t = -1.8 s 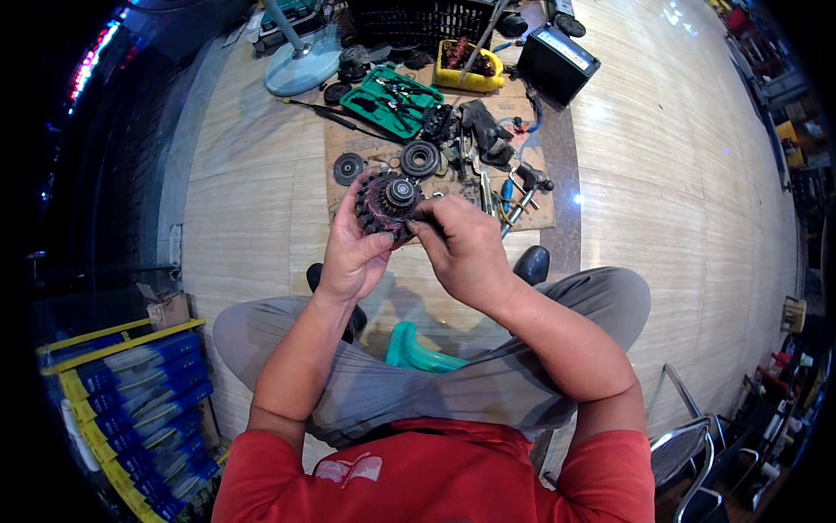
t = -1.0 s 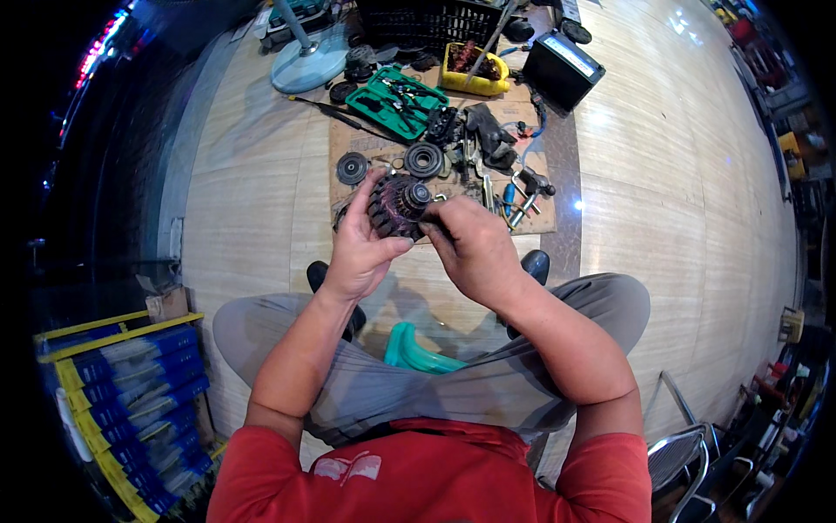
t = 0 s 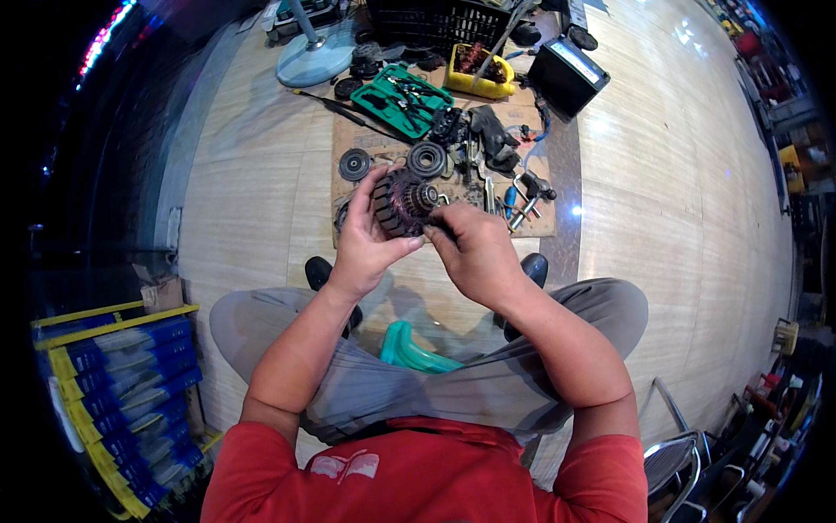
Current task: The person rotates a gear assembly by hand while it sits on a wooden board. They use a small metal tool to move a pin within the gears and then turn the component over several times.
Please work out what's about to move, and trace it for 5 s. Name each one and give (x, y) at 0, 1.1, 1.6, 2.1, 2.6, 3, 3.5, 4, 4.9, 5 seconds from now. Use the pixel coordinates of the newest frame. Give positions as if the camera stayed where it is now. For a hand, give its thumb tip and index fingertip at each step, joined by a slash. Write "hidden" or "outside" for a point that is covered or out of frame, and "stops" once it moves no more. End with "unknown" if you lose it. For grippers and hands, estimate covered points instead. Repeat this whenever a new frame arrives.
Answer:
gear-like motor rotor with copper windings: (404, 204) (405, 205) (404, 206) (406, 207) (404, 207) (405, 207) (404, 207) (403, 206) (382, 192) (384, 195)
right hand: (432, 232)/(435, 219) (444, 215)/(446, 203) (436, 232)/(438, 220) (436, 234)/(436, 220) (439, 231)/(437, 216) (439, 232)/(436, 216) (438, 233)/(435, 219) (434, 232)/(434, 217) (515, 187)/(519, 189) (516, 187)/(521, 191)

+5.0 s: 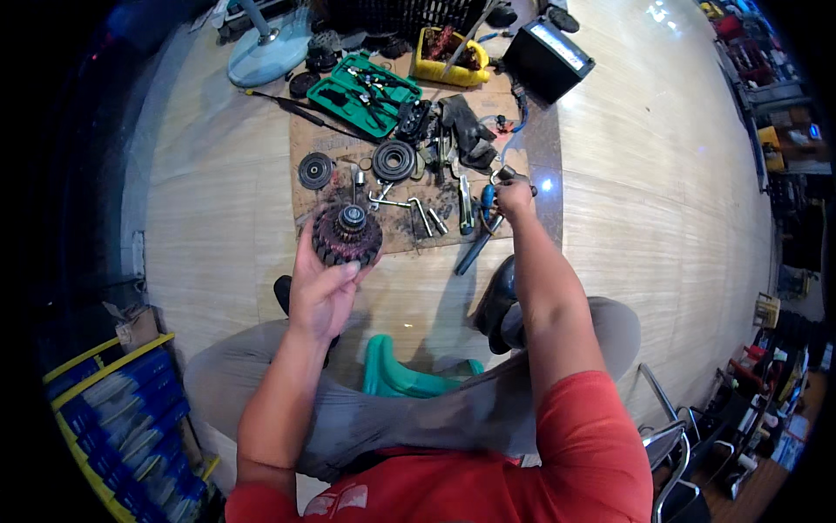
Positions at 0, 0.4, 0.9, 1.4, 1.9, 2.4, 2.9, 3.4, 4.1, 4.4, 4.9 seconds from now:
gear-like motor rotor with copper windings: (347, 234) (354, 229) (346, 220) (332, 238) (339, 253) (336, 263) (353, 256) (354, 263) stops
small yellow-handled pliers: (489, 221) (489, 221) (487, 216) (484, 209) (478, 193) (406, 309) (413, 286) (409, 295) (413, 294) (414, 293) (435, 283)
left hand: (354, 267)/(336, 206) (361, 250)/(341, 208) (352, 247)/(331, 198) (342, 282)/(311, 199) (349, 314)/(318, 190) (332, 319)/(334, 207) (354, 303)/(347, 203) (346, 301)/(349, 210) (336, 295)/(348, 212) (334, 295)/(348, 211) (328, 285)/(353, 216)
right hand: (494, 184)/(499, 188) (496, 126)/(500, 127) (481, 192)/(498, 184) (488, 219)/(494, 204) (475, 210)/(469, 191) (447, 302)/(422, 271) (445, 285)/(426, 251) (441, 293)/(421, 257) (440, 293)/(415, 261) stops

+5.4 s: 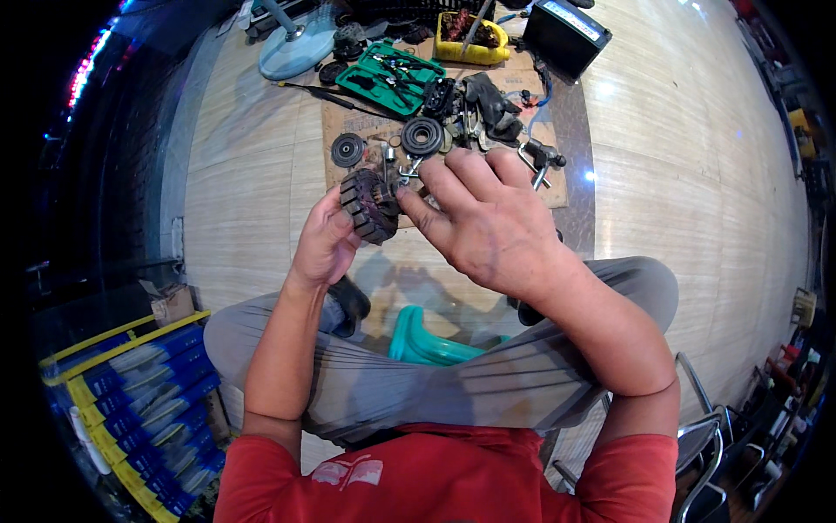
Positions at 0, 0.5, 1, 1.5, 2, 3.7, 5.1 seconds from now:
gear-like motor rotor with copper windings: (371, 205) (370, 212) (369, 210) (364, 209) (357, 206) (385, 210) (393, 214)
small yellow-handled pliers: (423, 194) (418, 201) (410, 202) (402, 204) (415, 189) (393, 227) (414, 215)
left hand: (342, 214)/(373, 172) (336, 203)/(377, 192) (335, 198)/(376, 181) (333, 204)/(375, 175) (310, 199)/(369, 169) (383, 219)/(392, 174) (384, 228)/(398, 182)
right hand: (435, 222)/(421, 193) (431, 223)/(429, 208) (423, 219)/(430, 215) (435, 208)/(436, 200) (452, 201)/(430, 175) (414, 224)/(418, 214) (418, 231)/(418, 216)

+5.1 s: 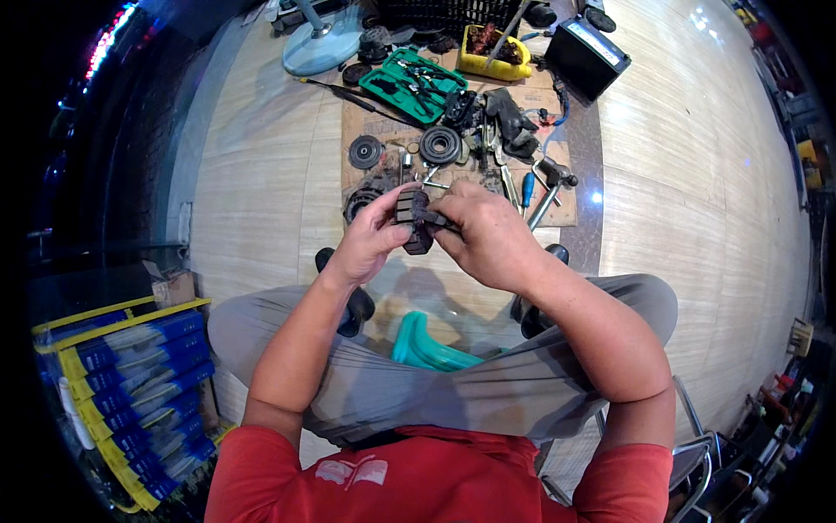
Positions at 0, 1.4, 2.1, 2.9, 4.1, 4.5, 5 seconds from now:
gear-like motor rotor with copper windings: (414, 218) (381, 193) (379, 191) (381, 191) (385, 194) (388, 195) (365, 190)
small yellow-handled pliers: (439, 220) (538, 170) (542, 176) (545, 184) stops
left hand: (407, 231)/(421, 188) (359, 184)/(383, 163) (347, 189)/(391, 165) (396, 241)/(366, 139) (407, 210)/(365, 169) (412, 215)/(364, 168) (339, 190)/(362, 165)
right hand: (439, 236)/(440, 222) (528, 175)/(531, 184) (505, 176)/(517, 167) (440, 197)/(405, 212) (437, 196)/(437, 221) (424, 212)/(424, 227) (450, 200)/(459, 197)

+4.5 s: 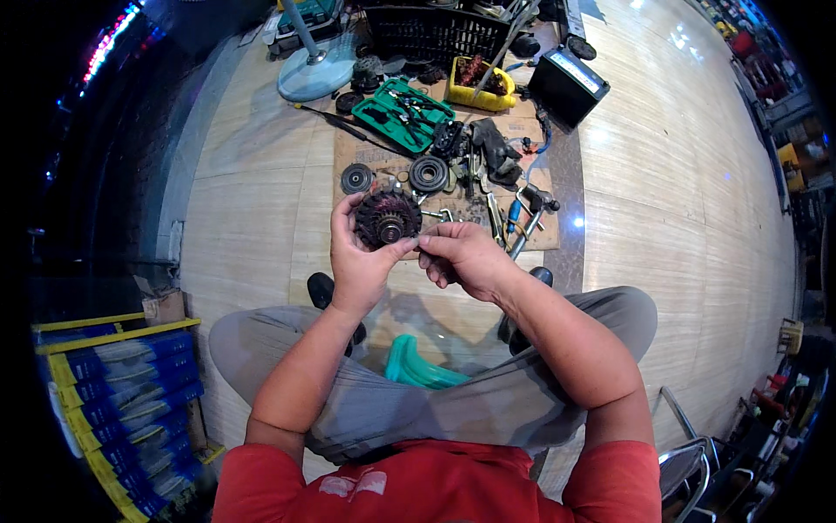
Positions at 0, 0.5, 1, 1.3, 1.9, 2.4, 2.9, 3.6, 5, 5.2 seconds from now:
gear-like motor rotor with copper windings: (387, 220) (365, 214) (398, 236) (397, 243) (347, 210) (333, 201) (372, 219) (340, 209) (389, 250) (388, 247)
left hand: (409, 238)/(364, 194) (342, 214)/(362, 191) (393, 257)/(389, 196) (394, 264)/(395, 202) (350, 205)/(343, 190) (320, 203)/(326, 181) (370, 222)/(365, 192) (309, 200)/(336, 190) (394, 272)/(393, 211) (403, 269)/(391, 212)
right hand: (420, 235)/(420, 250) (443, 224)/(451, 222) (436, 250)/(425, 203) (444, 237)/(431, 222) (441, 262)/(444, 260) (443, 244)/(449, 227) (429, 293)/(443, 235) (422, 236)/(433, 235) (432, 249)/(429, 246) (440, 249)/(439, 243)

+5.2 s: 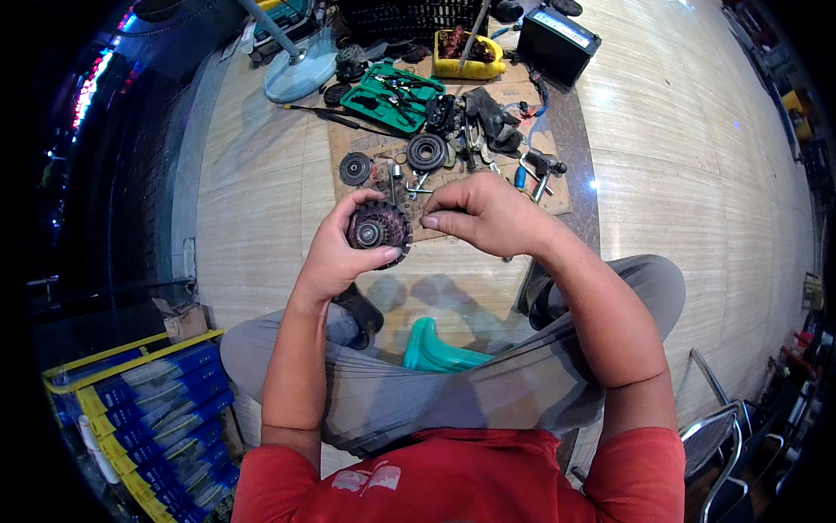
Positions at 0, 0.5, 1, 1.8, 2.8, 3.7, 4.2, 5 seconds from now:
gear-like motor rotor with copper windings: (379, 231) (307, 197) (329, 205) (353, 215) (260, 205) (335, 220) (364, 225) (306, 204)
left hand: (396, 253)/(379, 195) (301, 187)/(305, 182) (327, 207)/(317, 178) (328, 205)/(349, 190) (236, 202)/(256, 187) (319, 221)/(324, 185) (382, 241)/(356, 194) (307, 204)/(293, 181)
right hand: (429, 226)/(429, 220) (429, 236)/(427, 226) (420, 249)/(418, 212) (411, 210)/(412, 208) (517, 137)/(516, 154) (438, 243)/(422, 170) (419, 215)/(413, 209) (420, 229)/(418, 200)

